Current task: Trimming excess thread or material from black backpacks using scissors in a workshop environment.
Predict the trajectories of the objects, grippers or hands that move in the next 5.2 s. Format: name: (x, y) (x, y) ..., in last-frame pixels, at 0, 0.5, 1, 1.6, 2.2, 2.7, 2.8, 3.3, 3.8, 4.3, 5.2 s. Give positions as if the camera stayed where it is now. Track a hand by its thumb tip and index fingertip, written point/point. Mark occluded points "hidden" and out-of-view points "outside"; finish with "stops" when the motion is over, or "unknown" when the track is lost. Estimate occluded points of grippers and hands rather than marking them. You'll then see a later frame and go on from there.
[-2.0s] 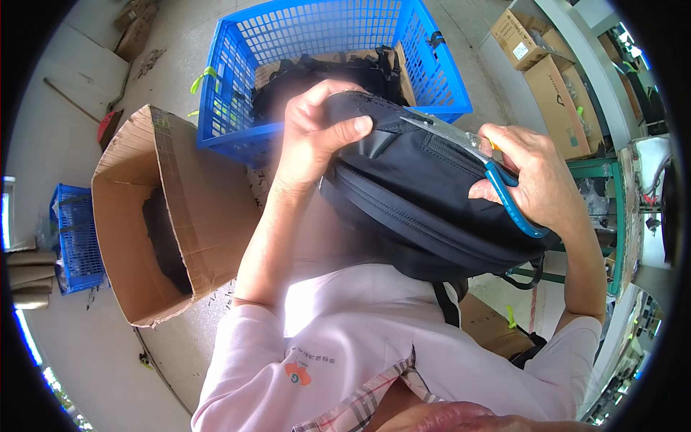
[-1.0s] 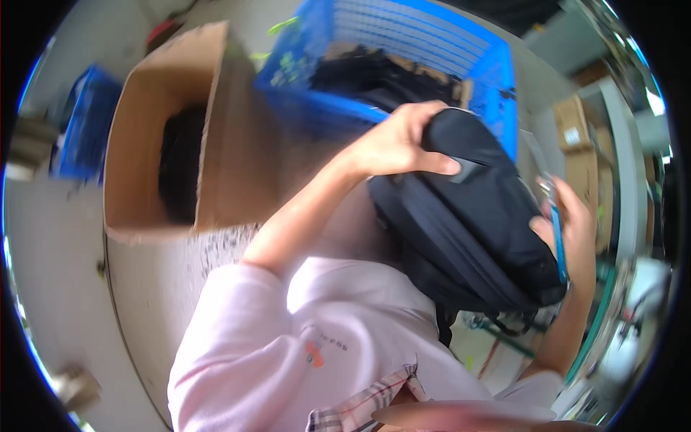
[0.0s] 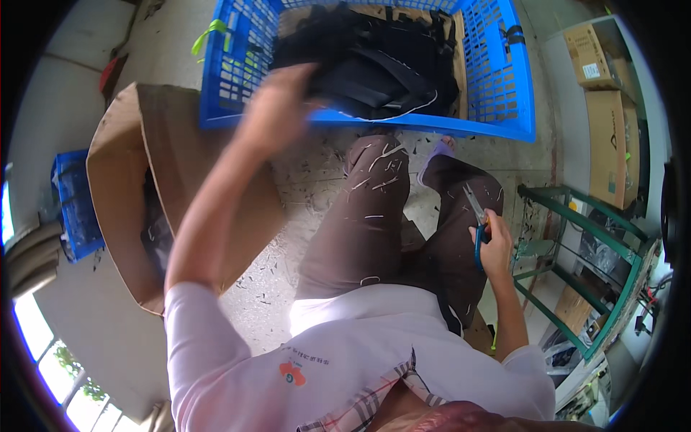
blue and yellow handled scissors: (480, 224) (485, 216) (545, 205) (558, 324) (548, 324) (548, 294) (549, 291) (548, 299) (552, 313) (556, 325) (565, 304)
black backpack: (373, 81) (376, 79) (437, 190) (463, 227) (431, 175) (428, 177) (427, 177) (425, 184) (421, 195) (432, 214) (437, 219)
left hand: (304, 110)/(295, 73) (362, 107)/(357, 102) (464, 286)/(469, 278) (410, 48)/(401, 48) (356, 92)/(356, 48) (354, 85)/(362, 50) (351, 81)/(361, 50) (355, 86)/(356, 48) (342, 93)/(344, 51) (348, 112)/(349, 56) (346, 126)/(353, 67)
right hand: (476, 231)/(489, 211) (478, 223)/(495, 206) (518, 211)/(539, 192) (521, 343)/(549, 290) (528, 334)/(556, 300) (526, 306)/(560, 276) (526, 305)/(559, 274) (530, 306)/(553, 290) (531, 323)/(556, 305) (535, 333)/(566, 312) (540, 320)/(571, 300)

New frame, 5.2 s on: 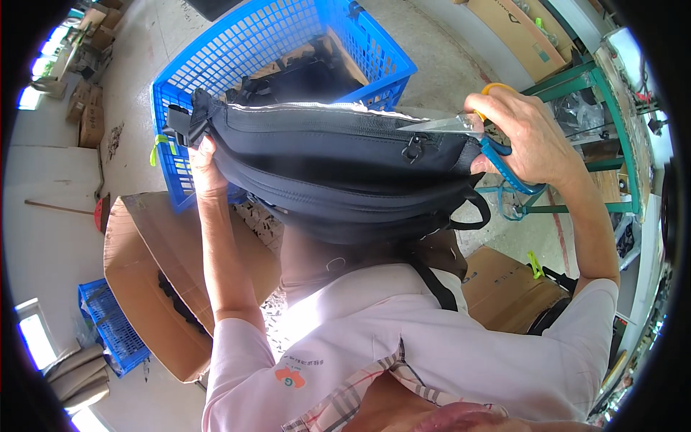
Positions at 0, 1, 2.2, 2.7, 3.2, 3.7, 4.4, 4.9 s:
blue and yellow handled scissors: (479, 132) (468, 130) (446, 130) (430, 125) (419, 123) (408, 117) (387, 126) (355, 128)
black backpack: (340, 173) (338, 176) (328, 178) (329, 180) (324, 180) (318, 182) stops
left hand: (206, 140)/(207, 113) (204, 148)/(200, 119) (200, 154)/(204, 126) (201, 159)/(202, 128) (201, 177)/(193, 151) (198, 194)/(190, 159) stops
right hand: (471, 170)/(481, 121) (463, 170)/(468, 115) (439, 170)/(440, 116) (428, 170)/(427, 113) (419, 168)/(417, 107) (410, 158)/(402, 92) (385, 164)/(379, 107) (360, 166)/(351, 115)

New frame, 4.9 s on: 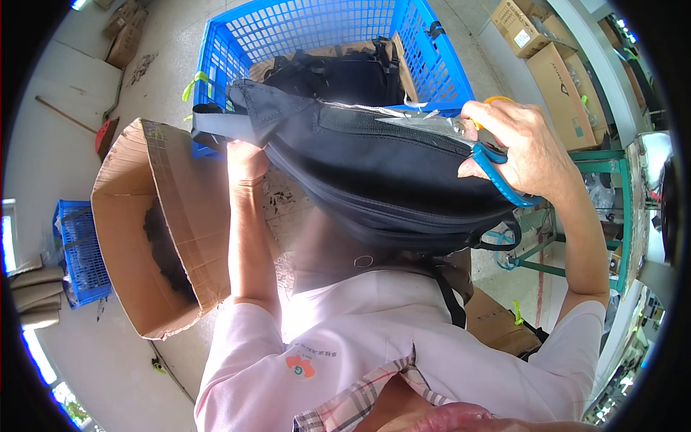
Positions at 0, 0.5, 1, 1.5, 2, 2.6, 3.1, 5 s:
blue and yellow handled scissors: (473, 140) (455, 136) (437, 131) (459, 84) (561, 74) (614, 140) (636, 186) (514, 206)
black backpack: (380, 175) (380, 176) (378, 176) (376, 170) (310, 161) (464, 181) (532, 151) (419, 176)
left hand: (260, 144)/(256, 105) (271, 143)/(262, 111) (270, 145)/(261, 114) (279, 150)/(277, 129) (178, 189)/(179, 167) (260, 166)/(283, 141) (380, 249)/(393, 242) (373, 57)/(372, 37)
right hand: (463, 173)/(475, 129) (447, 174)/(454, 114) (429, 170)/(437, 109) (424, 146)/(436, 70) (517, 99)/(530, 44) (581, 226)/(553, 181) (597, 169)/(601, 140) (498, 241)/(513, 186)

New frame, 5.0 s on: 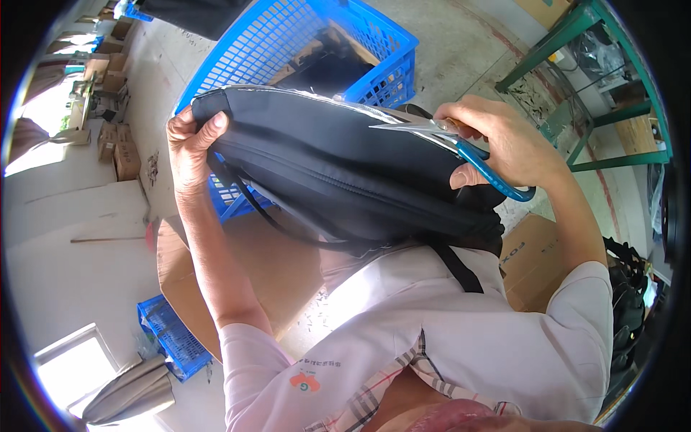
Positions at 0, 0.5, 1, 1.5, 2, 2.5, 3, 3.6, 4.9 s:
blue and yellow handled scissors: (458, 140) (446, 148) (449, 149) (439, 143) (434, 147) (423, 145) (411, 151) (391, 151) (362, 155)
black backpack: (340, 171) (337, 173) (333, 175) (327, 179) (325, 183) (324, 186) (324, 190) (319, 197) (306, 209)
right hand: (455, 192)/(447, 119) (436, 188)/(447, 139) (439, 189)/(452, 141) (433, 187)/(445, 135) (426, 185)/(442, 140) (420, 193)/(430, 138) (407, 193)/(421, 145) (386, 188)/(400, 142) (359, 193)/(370, 144)

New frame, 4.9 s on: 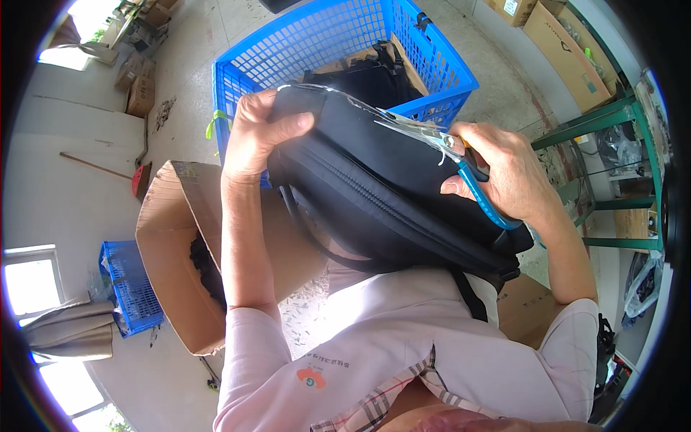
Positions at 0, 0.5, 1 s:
blue and yellow handled scissors: (460, 158) (502, 135) (523, 149)
black backpack: (383, 189) (395, 190) (429, 205)
left hand: (313, 124)/(309, 100) (337, 116)/(331, 97) (432, 116)/(419, 95)
right hand: (445, 189)/(468, 151) (476, 163)/(478, 136) (497, 194)/(527, 134)

